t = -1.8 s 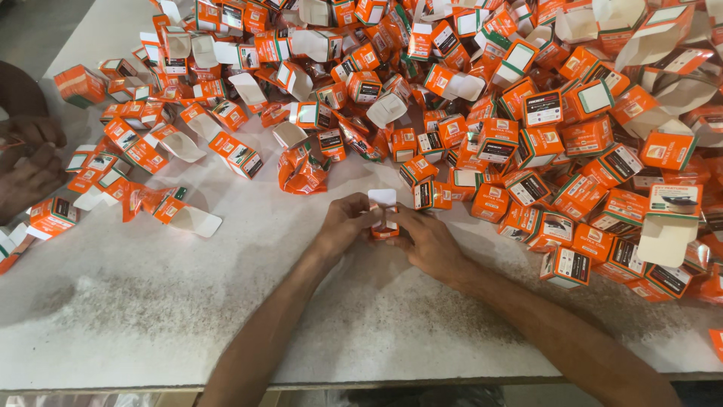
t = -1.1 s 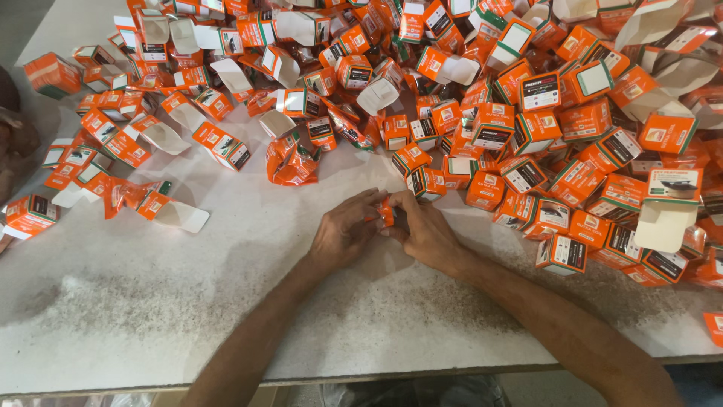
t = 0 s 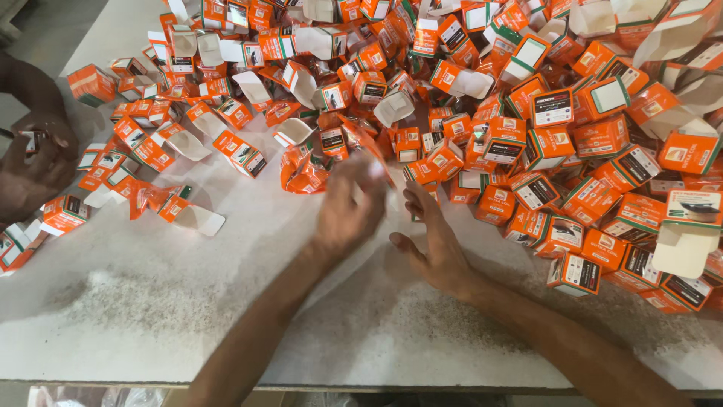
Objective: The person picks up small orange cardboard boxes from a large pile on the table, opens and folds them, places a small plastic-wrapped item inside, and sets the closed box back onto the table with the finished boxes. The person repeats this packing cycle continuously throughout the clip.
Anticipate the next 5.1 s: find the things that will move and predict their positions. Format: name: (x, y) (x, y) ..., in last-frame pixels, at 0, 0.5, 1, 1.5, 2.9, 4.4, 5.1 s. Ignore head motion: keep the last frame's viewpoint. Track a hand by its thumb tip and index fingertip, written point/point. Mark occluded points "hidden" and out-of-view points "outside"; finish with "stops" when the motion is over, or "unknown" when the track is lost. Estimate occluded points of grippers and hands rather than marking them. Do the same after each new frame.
small orange cardboard box: (371, 164) (373, 249) (392, 241) (373, 222) (369, 231) (386, 252) (378, 266)
orange plastic-wrapped item: (307, 179) (302, 170) (383, 232) (383, 225) hidden hidden hidden
left hand: (376, 193)/(376, 179) (325, 186)/(313, 160) (372, 259)/(370, 252) (378, 233)/(372, 221) (364, 224)/(366, 224) (378, 267)/(379, 257) (377, 284)/(370, 260)
right hand: (396, 239)/(416, 187) (372, 270)/(378, 229) (385, 254)/(377, 223) (380, 249)/(381, 215) (379, 252)/(371, 221) (383, 267)/(391, 241) (386, 281)/(389, 251)

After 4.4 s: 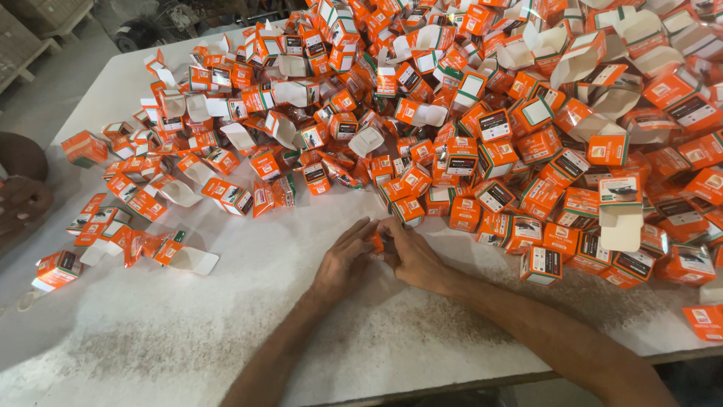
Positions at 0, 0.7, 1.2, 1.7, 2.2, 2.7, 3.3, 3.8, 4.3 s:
small orange cardboard box: (378, 241) (373, 252) (366, 249) (432, 136) hidden hidden hidden hidden hidden
small orange cardboard box: (366, 141) (366, 141) (366, 141) (366, 141) (371, 134) (374, 228) (387, 244) (370, 234) (366, 235)
orange plastic-wrapped item: (272, 196) (272, 196) (272, 196) (272, 196) (272, 196) (283, 186) (376, 244) stops
left hand: (373, 255)/(373, 245) (374, 268)/(366, 245) (359, 265)/(361, 255) (346, 238)/(338, 222) (351, 127)/(348, 115) (288, 182)/(294, 154) (357, 239)/(361, 223) (368, 223)/(357, 208) (363, 225)/(359, 226)
right hand: (378, 256)/(381, 231) (382, 268)/(381, 237) (372, 265)/(365, 233) (406, 179)/(413, 144) (384, 220)/(380, 192) (364, 239)/(375, 192) (375, 250)/(371, 222) (376, 246)/(373, 214) (375, 245)/(371, 215)

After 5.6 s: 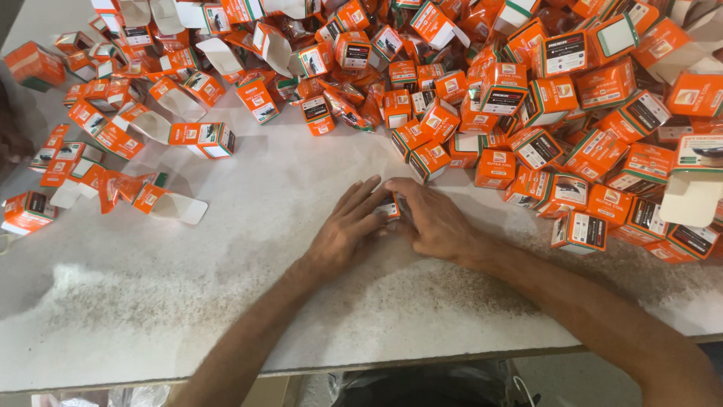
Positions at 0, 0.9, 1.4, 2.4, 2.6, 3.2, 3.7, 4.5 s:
small orange cardboard box: (390, 209) (458, 102) stops
small orange cardboard box: (258, 99) (399, 174) (393, 190) (387, 190) (381, 193) (382, 193) (388, 197) (391, 203)
orange plastic-wrapped item: (346, 109) (346, 109) (350, 100) (391, 193) (383, 194) hidden hidden hidden
left hand: (386, 233)/(388, 215) (388, 164)/(388, 160) (356, 135)/(351, 116) (398, 193)/(393, 176) (387, 194)/(364, 168) (372, 193)/(378, 188) (381, 195)/(385, 178) (389, 233)/(386, 218)
right hand: (392, 228)/(391, 185) (397, 204)/(412, 151) (397, 214)/(402, 170) (393, 216)/(397, 172) (388, 221)/(395, 176) (389, 218)/(384, 181) (386, 219)/(395, 194) (393, 222)/(396, 186)

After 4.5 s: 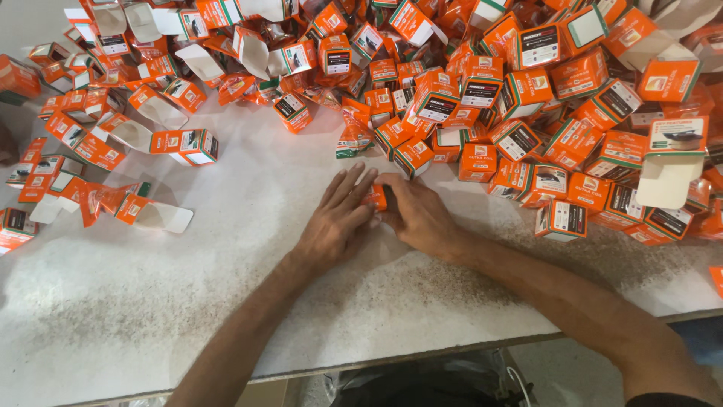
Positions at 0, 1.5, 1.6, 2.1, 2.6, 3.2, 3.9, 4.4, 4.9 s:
small orange cardboard box: (376, 198) (497, 243) (497, 243) (518, 217) (513, 183) stops
small orange cardboard box: (676, 146) (676, 146) (676, 146) (681, 144) (683, 133) (384, 199) (402, 203) (386, 192) (382, 191)
orange plastic-wrapped item: (355, 130) (355, 130) (355, 130) (355, 130) (360, 124) (335, 171) (388, 179) (381, 181) (382, 187)
left hand: (375, 227)/(371, 212) (496, 136)/(450, 52) (490, 136)/(445, 56) (503, 239)/(544, 206) (372, 150)/(365, 107) (346, 190)/(335, 170) (381, 212)/(392, 183) (384, 191)/(374, 169) (384, 184)/(385, 173)
right hand: (379, 216)/(379, 179) (518, 194)/(559, 140) (516, 198)/(559, 141) outside/(681, 132) (672, 172)/outside (375, 229)/(391, 177) (395, 212)/(395, 168) (392, 217)/(391, 168) (387, 216)/(392, 165)

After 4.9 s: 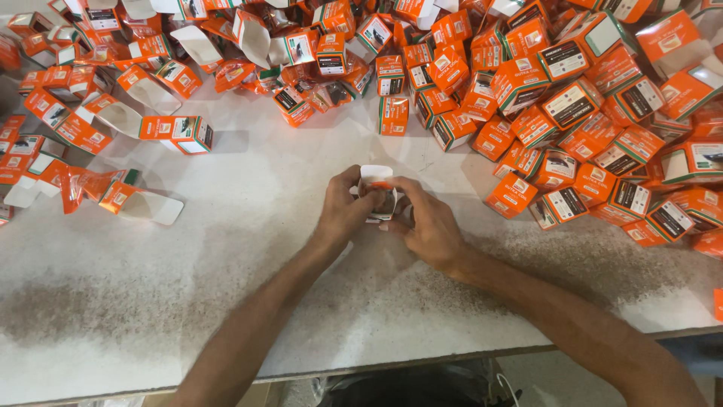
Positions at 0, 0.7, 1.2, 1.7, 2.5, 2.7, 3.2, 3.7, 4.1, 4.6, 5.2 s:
small orange cardboard box: (378, 198) (378, 203) (385, 209) (385, 207) (479, 70) stops
small orange cardboard box: (331, 55) (331, 55) (331, 55) (331, 55) (338, 41) (409, 103) (377, 168) (378, 185) (375, 185) (369, 190) (370, 193)
orange plastic-wrapped item: (331, 94) (331, 94) (331, 94) (331, 94) (331, 94) (331, 94) (332, 88) (330, 154) (372, 185) (371, 191) (371, 195)
left hand: (381, 193)/(383, 180) (377, 193)/(376, 186) (380, 224)/(383, 201) (365, 224)/(376, 214) (355, 53)/(325, 38) (402, 139)/(386, 99) (342, 102)/(331, 77) (342, 166)/(330, 145) (374, 204)/(378, 176) (368, 193)/(348, 162) (354, 178)/(363, 186)
right hand: (383, 227)/(392, 174) (382, 229)/(385, 185) (382, 225)/(403, 192) (386, 224)/(390, 181) (388, 197)/(399, 146) (403, 172)/(413, 129) (384, 193)/(390, 158) (380, 210)/(385, 175) (382, 213)/(377, 179) (375, 219)/(376, 175) (377, 216)/(374, 190)

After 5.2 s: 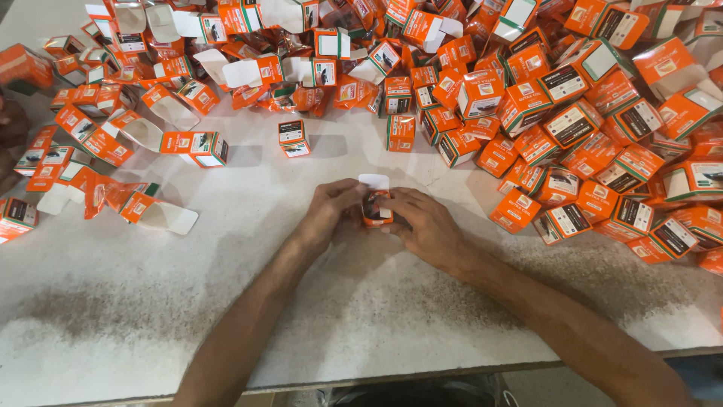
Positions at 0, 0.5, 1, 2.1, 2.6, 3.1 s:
small orange cardboard box: (376, 206) (382, 213) (384, 206) (428, 151) stops
small orange cardboard box: (194, 146) (194, 146) (194, 146) (281, 159) (381, 190) (384, 197)
orange plastic-wrapped item: (357, 95) (357, 95) (357, 95) (357, 95) (357, 89) (332, 163)
left hand: (361, 192)/(370, 200) (374, 233)/(389, 203) (379, 215)/(376, 205) (294, 158)/(269, 125) (371, 106)/(382, 71) (350, 177)/(336, 148)
right hand: (383, 229)/(380, 203) (386, 226)/(402, 193) (386, 225)/(401, 196) (379, 217)/(381, 170) (386, 212)/(390, 179) (387, 224)/(389, 193)

